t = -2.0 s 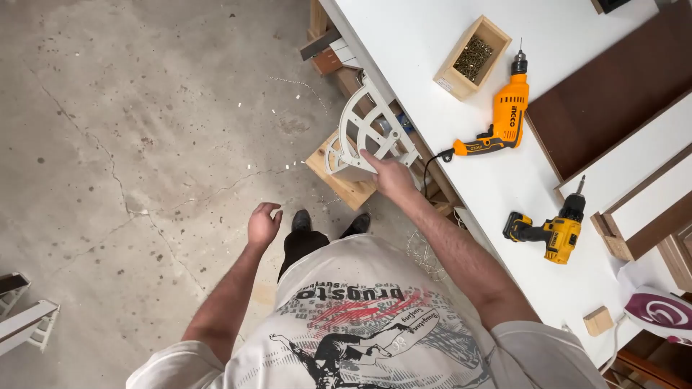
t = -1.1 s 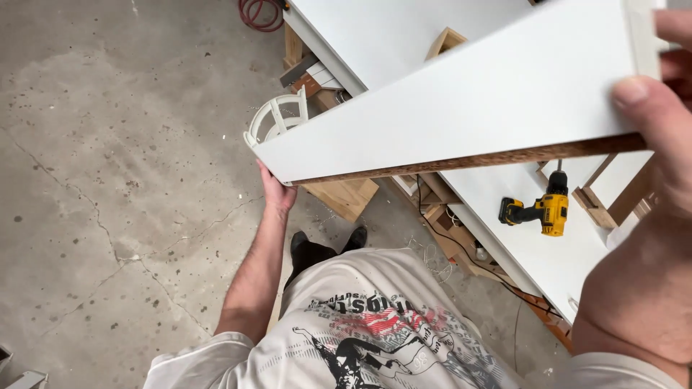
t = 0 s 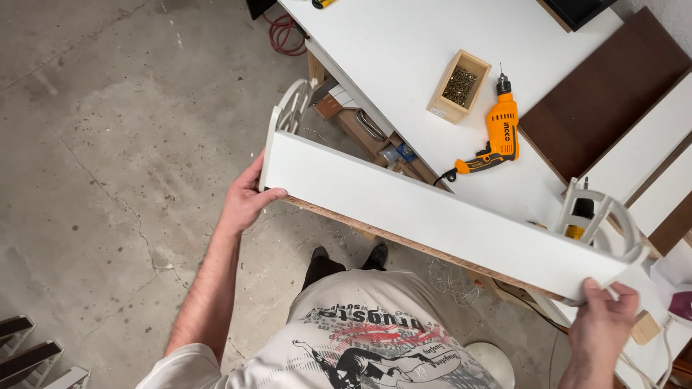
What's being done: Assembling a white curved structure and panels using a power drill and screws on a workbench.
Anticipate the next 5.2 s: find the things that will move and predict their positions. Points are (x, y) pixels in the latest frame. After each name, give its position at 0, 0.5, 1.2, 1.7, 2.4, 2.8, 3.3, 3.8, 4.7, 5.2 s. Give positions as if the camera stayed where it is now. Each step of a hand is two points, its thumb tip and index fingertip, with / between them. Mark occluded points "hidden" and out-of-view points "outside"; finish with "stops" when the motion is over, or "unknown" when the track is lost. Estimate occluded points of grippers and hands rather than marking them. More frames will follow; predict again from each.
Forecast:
white panel with curved plastic brackets: (438, 216) (379, 161) (411, 164) (383, 170) (385, 166) (386, 166) (388, 165) (388, 166) (380, 171) (381, 169)
orange corded drill: (501, 130) (501, 130) (501, 130) (501, 130) (501, 130) (501, 130) (505, 123) (524, 125) (442, 204) (438, 197)
left hand: (283, 194)/(268, 150) (364, 190)/(378, 150) (381, 217)/(408, 204) (366, 205)/(375, 201) (380, 197)/(381, 195) (383, 199)/(378, 198) (386, 195)/(381, 196) (384, 197)/(377, 198) (379, 201)/(377, 200) (380, 202)/(380, 199)
right hand: (591, 282)/(612, 287) (424, 250)/(409, 242) (396, 240)/(393, 232) (392, 201)/(392, 198) (393, 196)/(395, 190) (401, 190)/(411, 193) (504, 139)/(493, 150) (525, 140)/(514, 146) (468, 235)/(484, 220) (458, 223)/(474, 209)

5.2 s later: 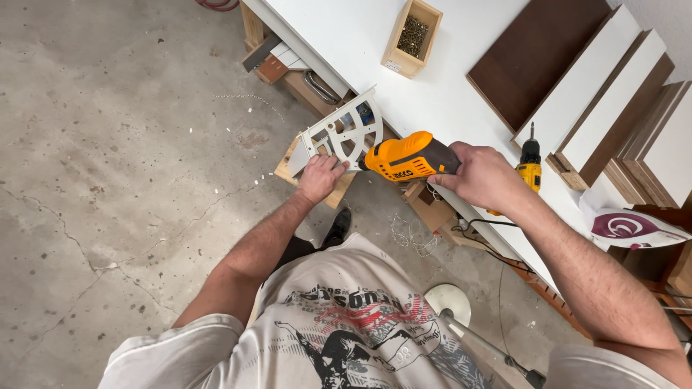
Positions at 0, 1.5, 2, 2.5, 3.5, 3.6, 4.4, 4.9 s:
orange corded drill: (411, 158) (393, 155) (511, 109) (457, 106) (454, 86) stops
right hand: (434, 182)/(447, 167) (421, 173)/(432, 159) (529, 139)/(525, 138) (469, 121)/(460, 124) (417, 41)/(423, 42) (421, 45)/(421, 48) (429, 36)/(431, 28) (363, 166)/(356, 167)

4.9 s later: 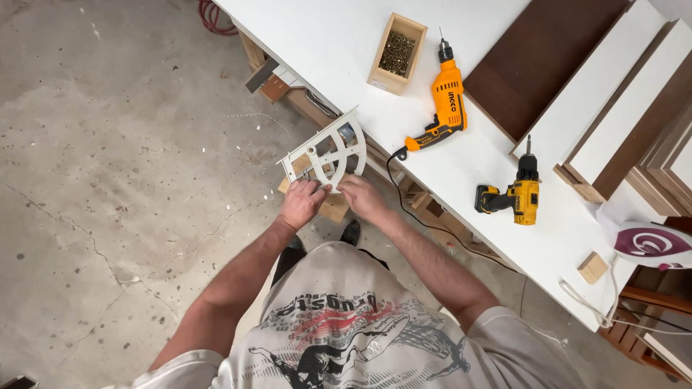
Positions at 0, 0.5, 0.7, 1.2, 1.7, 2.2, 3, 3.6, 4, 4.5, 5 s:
yellow cordless screwdriver drill: (521, 198) (521, 198) (521, 198) (521, 198) (521, 198) (451, 186) (376, 198) (355, 187) (356, 186) (353, 187) (357, 193)
right hand: (342, 190)/(335, 190) (338, 193)/(337, 193) (334, 193)/(342, 194) (332, 191)/(341, 192) (484, 199)/(513, 215) (427, 191)/(434, 191) (363, 219)/(381, 203) (359, 210)/(371, 197) (362, 205)/(371, 197) (361, 206)/(369, 197) (370, 209)/(369, 193)

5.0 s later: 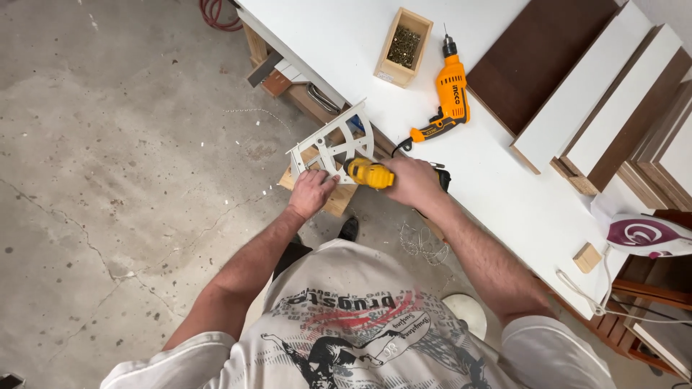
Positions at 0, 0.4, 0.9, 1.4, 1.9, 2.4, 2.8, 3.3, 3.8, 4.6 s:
orange corded drill: (451, 93) (451, 93) (451, 93) (454, 93) (462, 90) (429, 150) (365, 176) (347, 174) (343, 173) (327, 175)
yellow cordless screwdriver drill: (371, 174) (484, 170) (521, 171) stops
left hand: (337, 181)/(332, 182) (333, 182)/(335, 180) (327, 180)/(329, 171) (327, 178)/(324, 178) (321, 182)/(318, 173) (308, 187)/(309, 167) (310, 186)/(323, 175) (313, 186)/(319, 182) (313, 186)/(317, 182) (315, 189)/(308, 177)
right hand: (382, 190)/(381, 175) (461, 168)/(467, 162) (501, 167)/(511, 166) (450, 116)/(446, 124) (468, 106)/(456, 115) (459, 185)/(470, 168) (399, 198)/(405, 180) (377, 191)/(386, 176) (374, 190)/(384, 176) (360, 192)/(367, 174)

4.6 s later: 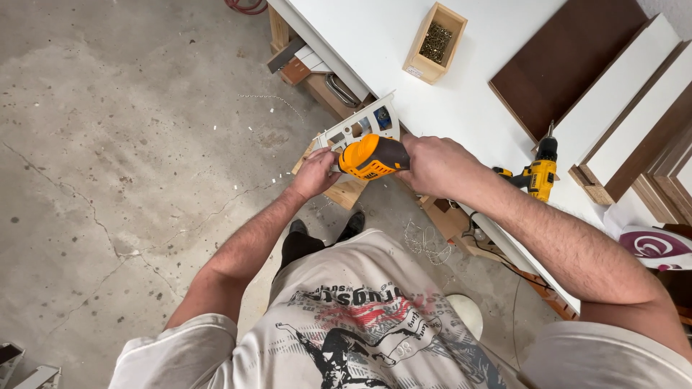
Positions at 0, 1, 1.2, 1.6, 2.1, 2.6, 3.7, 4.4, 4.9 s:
white panel with curved plastic brackets: (357, 129) (363, 125) (353, 138) (363, 141) (368, 137) stops
orange corded drill: (371, 158) (380, 158) (423, 140) (500, 132) (489, 118) (489, 101) (483, 106) stops
yellow cordless screwdriver drill: (538, 176) (538, 176) (538, 176) (538, 176) (538, 176) (538, 176) (542, 169) (460, 183) (411, 168)
small metal screw: hidden hidden hidden hidden hidden hidden (444, 103) (381, 147) hidden
left hand: (339, 176)/(334, 162) (342, 176)/(340, 155) (340, 175)/(341, 159) (348, 174)/(344, 172) (401, 104)/(399, 103) (435, 52)/(433, 57) (441, 101)/(441, 94) (374, 150)/(376, 141) (357, 173)/(357, 165)
right hand: (402, 178)/(410, 161) (409, 179)/(415, 162) (459, 165)/(465, 146) (504, 164)/(496, 165) (492, 135)/(484, 135) (493, 115)/(474, 130) (519, 157)/(513, 172) (433, 187)/(441, 202) (401, 190)/(410, 178)

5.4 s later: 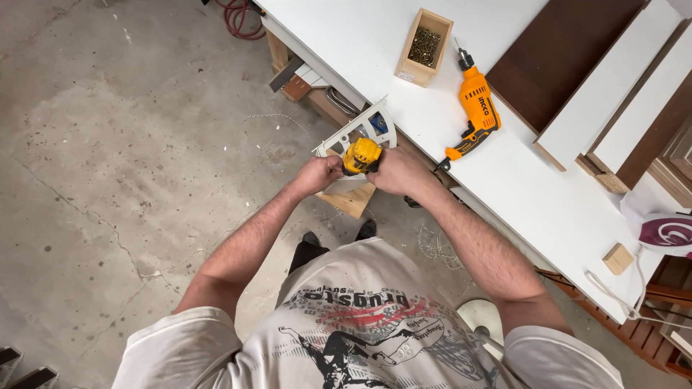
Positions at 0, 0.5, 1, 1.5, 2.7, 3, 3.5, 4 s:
white panel with curved plastic brackets: (357, 133) (357, 133) (358, 139) (361, 137) (365, 136) (359, 138) (362, 144) (361, 148)
yellow cordless screwdriver drill: (363, 157) (360, 156) (356, 162) (361, 161) (358, 162) (429, 153) (549, 182) (552, 174)
left hand: (341, 175)/(343, 168) (339, 177)/(340, 171) (341, 184)/(338, 177) (343, 183)/(340, 175) (343, 180)/(338, 172) (346, 172)/(344, 172) (356, 178)/(365, 157) (340, 176)/(355, 161)
right hand: (366, 178)/(378, 170) (365, 179)/(376, 173) (365, 180)/(375, 178) (371, 179)/(380, 176) (374, 177)/(377, 176) (408, 164)/(415, 156) (525, 177)/(530, 170) (523, 180)/(536, 171)

